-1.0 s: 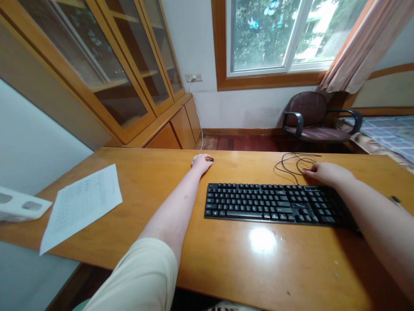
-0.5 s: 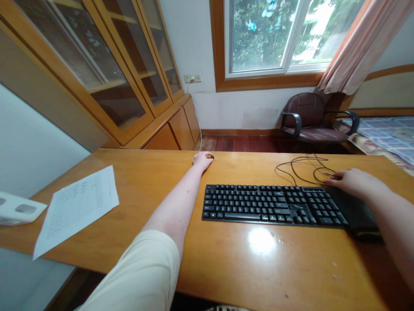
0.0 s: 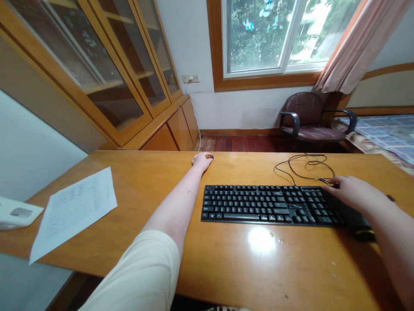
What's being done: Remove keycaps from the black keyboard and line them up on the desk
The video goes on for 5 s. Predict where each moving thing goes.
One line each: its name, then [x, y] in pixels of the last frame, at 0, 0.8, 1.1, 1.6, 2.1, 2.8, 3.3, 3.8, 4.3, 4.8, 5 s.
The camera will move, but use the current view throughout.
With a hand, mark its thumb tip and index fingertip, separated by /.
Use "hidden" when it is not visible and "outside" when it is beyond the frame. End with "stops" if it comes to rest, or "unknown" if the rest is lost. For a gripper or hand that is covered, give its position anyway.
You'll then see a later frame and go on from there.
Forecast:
keycap puller with black grip and metal prongs: [334, 184] [350, 191] [348, 183] [252, 167] [231, 173] [230, 174] [227, 174] [224, 176] stops
left hand: [212, 159]/[212, 156] [210, 158]/[209, 152] [212, 184]/[210, 175] [218, 191]/[216, 182] [210, 185]/[215, 184] [209, 186]/[212, 183] [209, 186]/[212, 184] [210, 186]/[213, 184] [211, 187]/[215, 185] [218, 187]/[221, 182] [224, 190]/[226, 183]
right hand: [321, 185]/[327, 187] [341, 191]/[345, 194] [334, 181]/[330, 184] [242, 171]/[245, 172] [223, 175]/[226, 176] [223, 177]/[225, 180] [221, 176]/[224, 180] [220, 179]/[222, 181] stops

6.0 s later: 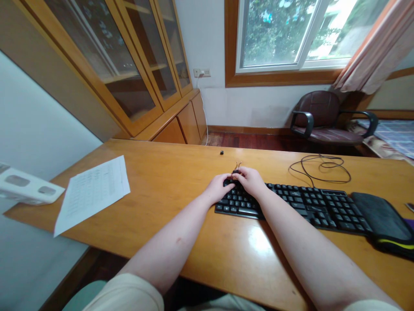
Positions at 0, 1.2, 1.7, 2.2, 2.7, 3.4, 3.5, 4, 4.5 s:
keycap puller with black grip and metal prongs: [236, 172] [242, 166] [240, 167] [239, 168] [238, 169] [240, 167] stops
right hand: [234, 174]/[232, 176] [238, 167]/[238, 169] [235, 171]/[235, 171] [235, 172]/[235, 172] [234, 172]/[234, 172] [235, 171]/[235, 170] [236, 170]/[236, 170] [237, 166]/[238, 168] [238, 165]/[239, 168]

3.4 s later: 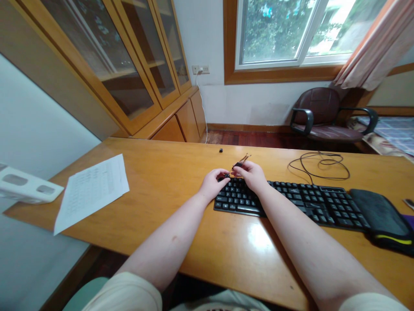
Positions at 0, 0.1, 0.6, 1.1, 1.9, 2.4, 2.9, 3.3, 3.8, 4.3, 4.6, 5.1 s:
keycap puller with black grip and metal prongs: [239, 165] [239, 164] [240, 163] [240, 162] [241, 162] [246, 160] [238, 172] [241, 168] [240, 170] [242, 146] [237, 147] [236, 147]
black keycap: [228, 175] [228, 175] [228, 176] [228, 174] [226, 172] [226, 174] [225, 178] [229, 174] [230, 173] [236, 150] [233, 150] [231, 150]
left hand: [229, 179]/[229, 174] [229, 180]/[229, 173] [230, 181]/[229, 171] [229, 178]/[228, 173] [229, 176]/[224, 172] [230, 178]/[229, 171] [233, 182]/[228, 176] [232, 180]/[230, 172] [227, 175]/[229, 171] [210, 166]/[213, 164] stops
right hand: [234, 169]/[234, 168] [234, 168]/[234, 167] [236, 164]/[237, 166] [236, 163]/[238, 166] [238, 163]/[239, 166] [243, 161]/[242, 162] [230, 178]/[229, 173] [231, 174]/[231, 172] [230, 177]/[230, 172] [237, 153]/[237, 150] [234, 153]/[234, 150] [231, 153]/[233, 149]

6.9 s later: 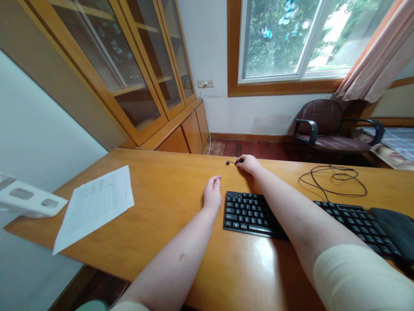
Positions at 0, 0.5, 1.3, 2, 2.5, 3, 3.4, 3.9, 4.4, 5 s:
keycap puller with black grip and metal prongs: [241, 160] [241, 159] [252, 177] [248, 183] [246, 185] [246, 186] [247, 186] [251, 183] [256, 180] [257, 177]
left hand: [217, 179]/[221, 178] [218, 179]/[221, 178] [243, 199]/[243, 189] [242, 200]/[243, 189] [242, 200]/[242, 189] [245, 197]/[244, 189] [246, 198]/[248, 191] [248, 197]/[248, 191] [247, 196]/[245, 186] [246, 196]/[247, 187]
right hand: [237, 166]/[237, 162] [237, 166]/[238, 160] [250, 181]/[250, 180] [246, 187]/[247, 186] [245, 188]/[246, 188] [244, 190]/[245, 192] [246, 190]/[246, 192] [249, 186]/[249, 189] [252, 182]/[252, 183] [253, 180]/[253, 182]

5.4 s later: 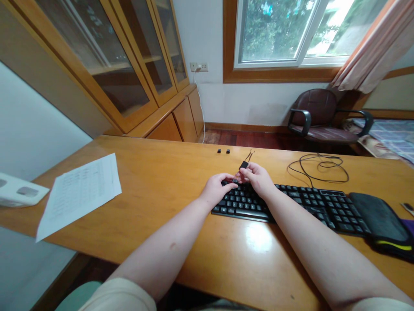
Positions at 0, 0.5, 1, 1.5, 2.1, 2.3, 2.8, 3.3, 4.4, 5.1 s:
keycap puller with black grip and metal prongs: [244, 165] [243, 167] [242, 169] [242, 169] [248, 172] [249, 168] [246, 177] [250, 162] [237, 150] [255, 156]
black keycap: [232, 180] [231, 180] [232, 179] [231, 178] [226, 172] [227, 173] [232, 178] [239, 163] [233, 152] [233, 152]
left hand: [237, 185]/[236, 180] [236, 185]/[236, 178] [235, 183]/[237, 177] [234, 181]/[236, 176] [226, 172]/[227, 170] [229, 175]/[226, 170] [233, 183]/[228, 176] [222, 167]/[222, 168] [220, 166]/[222, 169] [222, 169]/[224, 169]
right hand: [240, 169]/[241, 172] [239, 171]/[240, 173] [238, 174]/[239, 175] [238, 173]/[238, 174] [238, 177]/[236, 176] [242, 172]/[241, 172] [234, 182]/[231, 177] [239, 166]/[240, 163] [234, 154]/[235, 152] [251, 160]/[247, 158]

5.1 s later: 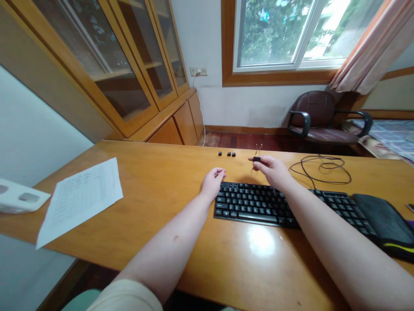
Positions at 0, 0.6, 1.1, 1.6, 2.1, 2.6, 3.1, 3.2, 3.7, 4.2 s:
keycap puller with black grip and metal prongs: [257, 159] [246, 173] [244, 175] [242, 176] [245, 178] [244, 179] [250, 172] [251, 170] [253, 170] [251, 175]
left hand: [224, 172]/[225, 172] [230, 180]/[234, 179] [237, 186]/[240, 183] [241, 188]/[240, 185] [242, 188]/[242, 184] [242, 188]/[243, 186] [241, 187]/[242, 178] [241, 187]/[241, 176] [241, 185]/[242, 179] [239, 185]/[240, 179]
right hand: [253, 163]/[249, 160] [243, 177]/[240, 174] [241, 178]/[239, 178] [240, 180]/[242, 184] [242, 182]/[240, 184] [242, 183]/[239, 185] [244, 177]/[243, 178] [245, 175]/[244, 176] [246, 176]/[245, 176] [245, 180]/[242, 178]

